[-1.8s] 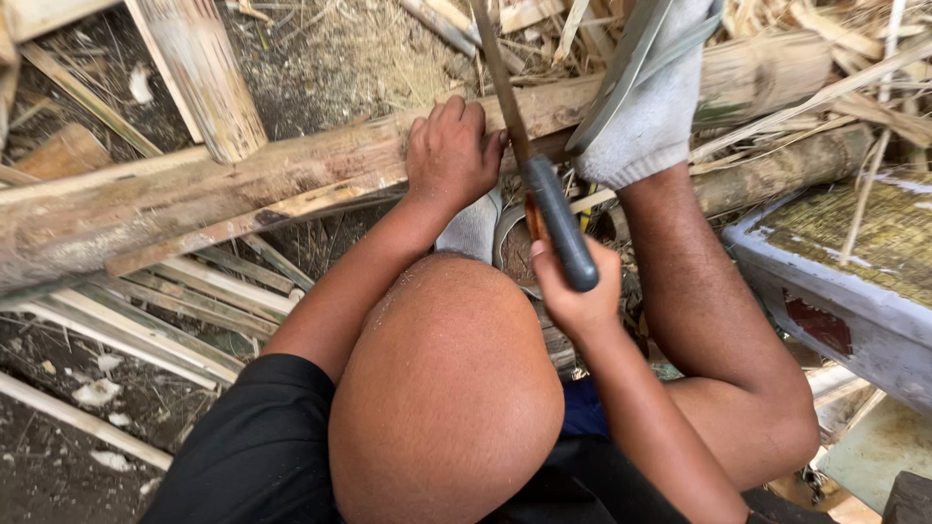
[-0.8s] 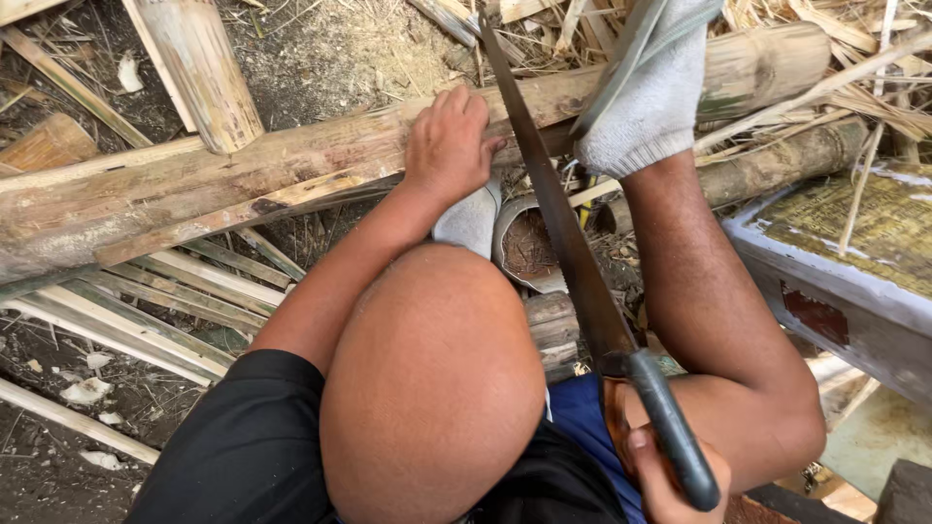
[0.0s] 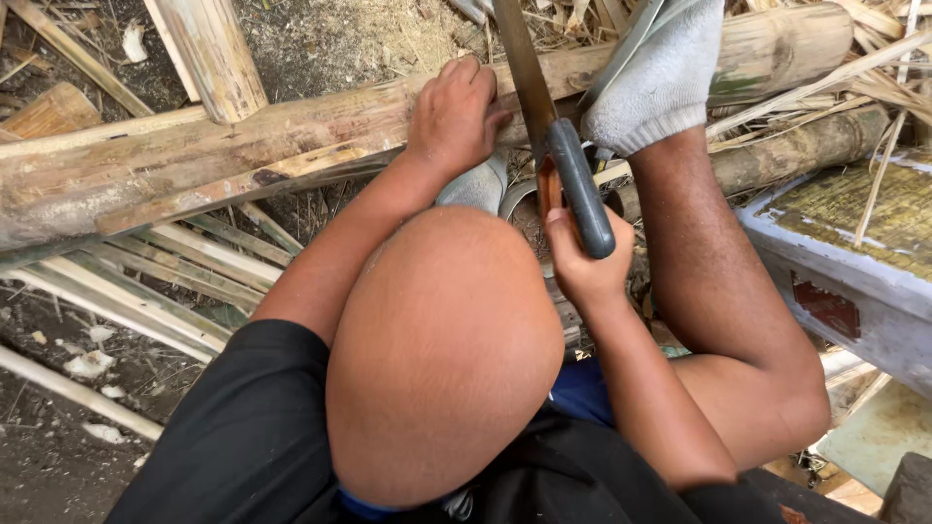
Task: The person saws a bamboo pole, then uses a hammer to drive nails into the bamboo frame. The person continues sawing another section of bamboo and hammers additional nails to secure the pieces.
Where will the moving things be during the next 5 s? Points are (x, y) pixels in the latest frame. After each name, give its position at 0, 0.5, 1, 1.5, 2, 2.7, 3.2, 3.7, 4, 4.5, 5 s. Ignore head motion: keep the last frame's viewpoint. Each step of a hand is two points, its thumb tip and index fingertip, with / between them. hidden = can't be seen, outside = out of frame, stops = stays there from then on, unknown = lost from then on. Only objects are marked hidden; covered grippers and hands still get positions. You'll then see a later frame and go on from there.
hand saw with orange and black handle: (536, 102) (531, 79) (545, 123) (545, 146) (598, 170) (572, 160) (560, 173) (552, 168) (565, 160) (580, 244) (573, 231)
thin bamboo strip: (313, 160) (315, 162) (313, 164) (308, 163) (347, 159) (358, 142) (374, 146) (367, 142) (366, 146) (353, 150) (351, 148)
left hand: (503, 116)/(487, 98) (504, 119)/(485, 100) (501, 117)/(487, 103) (501, 114)/(484, 97) (498, 101)/(481, 85) (516, 122)/(509, 77) (519, 122)/(508, 112) (497, 105)/(541, 93) (499, 116)/(529, 98) stops
right hand: (556, 223)/(561, 230) (554, 188)/(559, 199) (568, 231)/(577, 241) (571, 262)/(579, 274) (618, 335)/(619, 339) (597, 307)/(601, 308) (573, 311)/(578, 300) (567, 328)/(586, 314) (573, 313)/(585, 315) (613, 402)/(614, 394) (604, 390)/(604, 383)

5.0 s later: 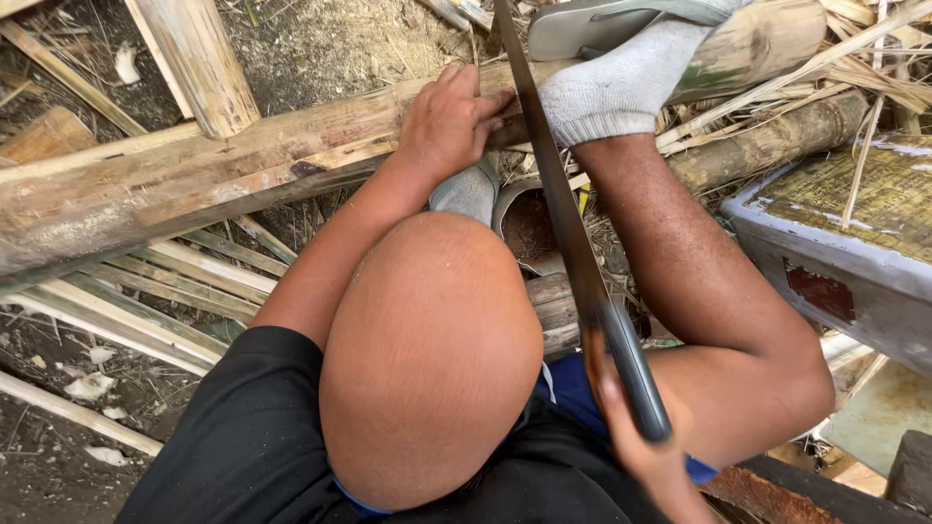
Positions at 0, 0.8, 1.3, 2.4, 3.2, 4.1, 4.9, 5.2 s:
hand saw with orange and black handle: (568, 226) (563, 173) (568, 164) (549, 145) (547, 172) (528, 182) (490, 189) (495, 174)
thin bamboo strip: (342, 154) (339, 151) (340, 145) (337, 143) (326, 138) (388, 122) (398, 134) (396, 128)
left hand: (496, 123)/(511, 96) (499, 118)/(504, 90) (496, 119)/(500, 89) (499, 119)/(510, 91) (492, 119)/(504, 87) (405, 132)/(399, 102) (438, 134)/(426, 104) (429, 131)/(429, 110)
right hand: (609, 383)/(609, 376) (601, 313)/(605, 325) (611, 311)/(612, 321) (572, 278)/(578, 288) (574, 322)/(579, 321) (568, 341)/(574, 339) (538, 326)/(547, 329) (542, 321)/(549, 322)

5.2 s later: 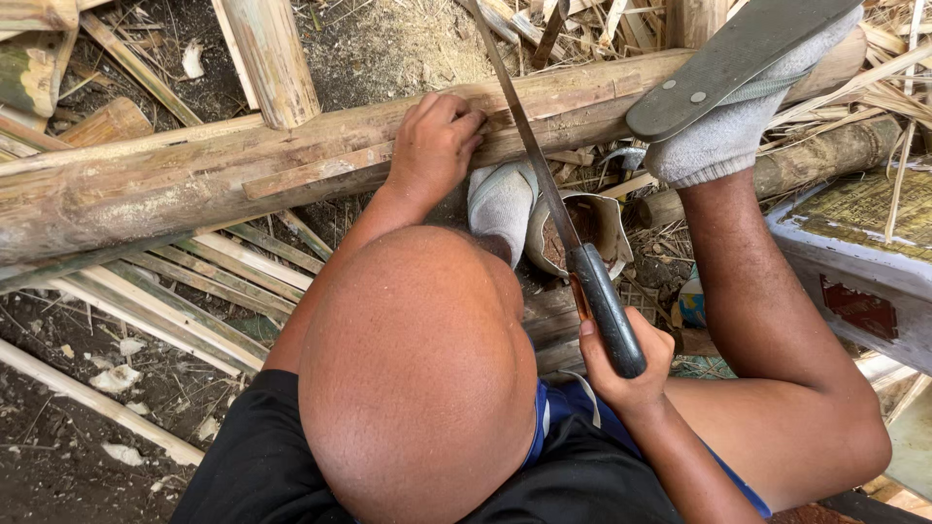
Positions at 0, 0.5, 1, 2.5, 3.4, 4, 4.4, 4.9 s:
hand saw with orange and black handle: (545, 178) (550, 197) (553, 169) (540, 95) (563, 205) (548, 181) (517, 186) (534, 179)
thin bamboo strip: (444, 134) (458, 134) (445, 134) (444, 116) (439, 124) (456, 125) (475, 113) (528, 100)
left hand: (476, 138)/(477, 118) (484, 126)/(502, 117) (477, 131)/(513, 117) (495, 130)/(515, 109) (490, 139)/(507, 110) (406, 163)/(401, 129) (419, 144)/(415, 129) (446, 135)/(480, 117)
right hand: (586, 322)/(592, 324) (576, 330)/(581, 324) (589, 316)/(595, 320) (561, 213)/(566, 223) (608, 349)/(612, 335) (587, 332)/(590, 328) (558, 333)/(568, 329) (578, 328)/(587, 331)

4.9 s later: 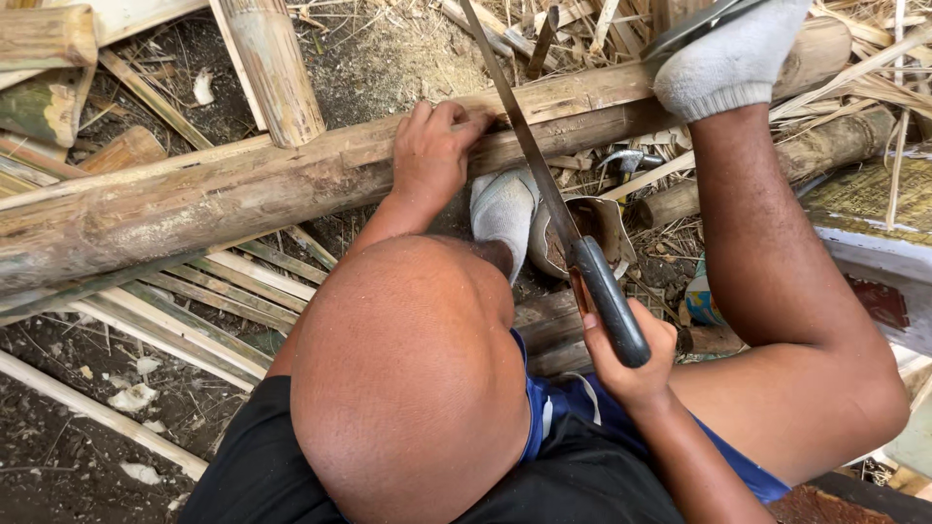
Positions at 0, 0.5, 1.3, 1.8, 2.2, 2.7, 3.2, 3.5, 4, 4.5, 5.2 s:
hand saw with orange and black handle: (540, 175) (548, 200) (555, 220) (569, 239) (531, 165) (516, 106) (563, 172) (538, 170) (538, 173) (518, 167) (532, 186)
thin bamboo strip: (532, 105) (529, 112) (526, 111) (523, 102) (526, 102) (536, 100) (523, 111) (593, 85) (584, 98) (597, 89) (591, 73)
left hand: (454, 139)/(486, 122) (460, 138)/(507, 117) (468, 143)/(490, 120) (468, 143)/(482, 120) (470, 132)/(483, 111) (470, 138)/(483, 115) (400, 163)/(402, 152) (463, 127)/(459, 117) (453, 138)/(457, 116) (466, 140)/(462, 125) (465, 129)/(464, 115)
right hand: (587, 316)/(596, 318) (597, 337)/(602, 333) (609, 360)/(613, 343) (623, 373)/(627, 363) (575, 293)/(580, 287) (552, 215)/(559, 214) (607, 314)/(609, 315) (589, 307)/(597, 309) (587, 306)/(592, 306) (573, 295)/(580, 297) (592, 310)/(597, 311)

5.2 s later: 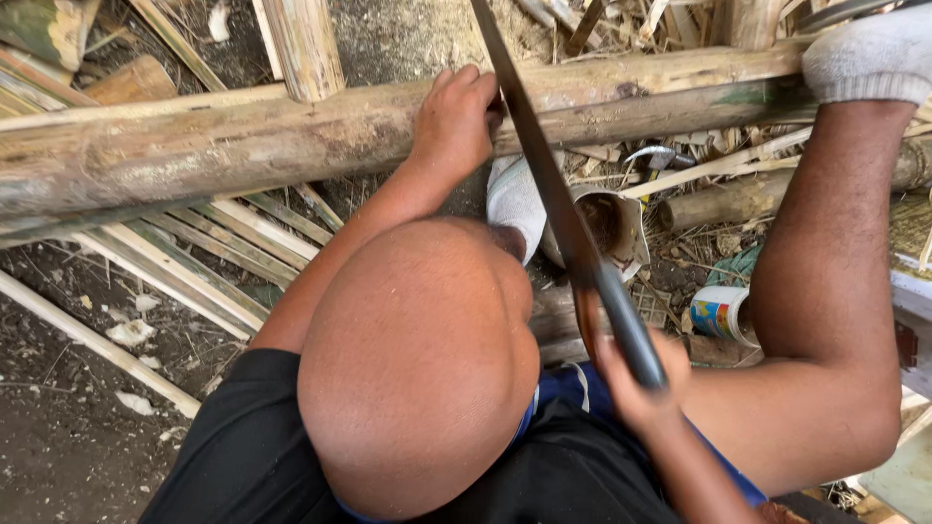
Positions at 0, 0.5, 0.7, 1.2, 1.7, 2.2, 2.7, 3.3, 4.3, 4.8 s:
hand saw with orange and black handle: (553, 196) (563, 210) (526, 99) (522, 109) (525, 121) (517, 116) (704, 275) outside (838, 191) (838, 191)
thin bamboo strip: (633, 80) (633, 79) (624, 79) (626, 80) (625, 90) (618, 88) (589, 104) (636, 105) (562, 137) (574, 124)
left hand: (490, 124)/(491, 110) (487, 124)/(486, 110) (481, 120)/(481, 108) (485, 119)/(482, 105) (487, 124)/(483, 108) (477, 124)/(478, 113) (474, 115)/(472, 103) (510, 135)/(495, 125) (633, 186)/(667, 173) (609, 139)/(629, 100)
right hand: (598, 336)/(604, 337) (612, 358)/(618, 350) (576, 236)/(580, 246) (566, 240)/(573, 249) (570, 240)/(574, 253) (565, 243)/(570, 249) outside outside (740, 238)/(785, 211) (653, 219)/(661, 197)

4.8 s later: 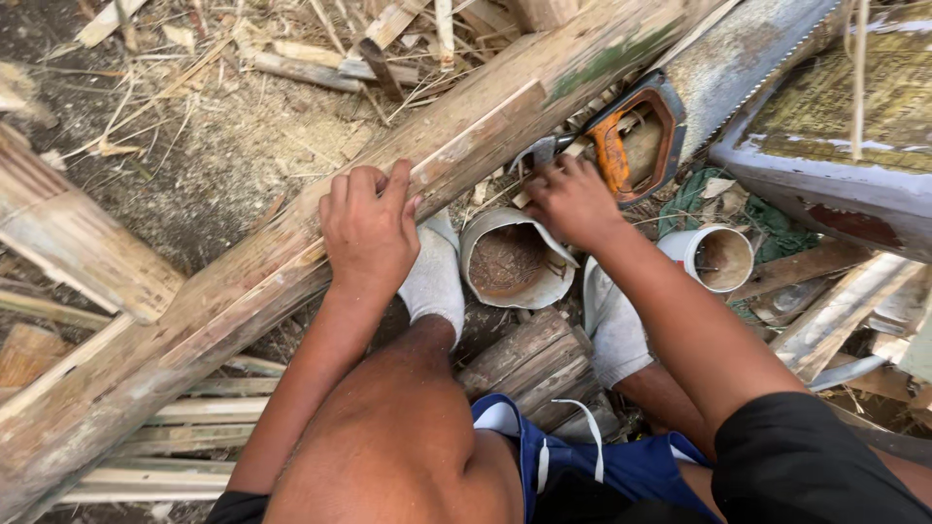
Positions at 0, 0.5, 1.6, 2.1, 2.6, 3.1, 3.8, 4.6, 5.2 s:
thin bamboo strip: (364, 221) (353, 211) (330, 215) (337, 214) (337, 214) (302, 216) (291, 238) (280, 236) (278, 242)
claw hammer with yellow and black handle: (542, 157) (542, 157) (542, 157) (542, 157) (542, 157) (565, 177) (507, 182) stops
small metal nail: hidden hidden hidden (495, 235) (481, 190) (454, 132) (443, 145) (446, 143) hidden
left hand: (416, 203)/(408, 162) (400, 207)/(393, 166) (389, 199)/(364, 153) (489, 224)/(493, 210) (475, 197)/(472, 185) (431, 148)/(439, 128) (431, 144)/(427, 130) (440, 152)/(441, 140) (449, 159)/(445, 148)
right hand: (531, 213)/(527, 187) (570, 166)/(567, 138) (498, 251)/(491, 243) (507, 256)/(503, 249) (544, 191)/(552, 187) (569, 193)/(586, 183) (510, 211)/(526, 204) (509, 204)/(523, 202) (522, 217)/(529, 218)

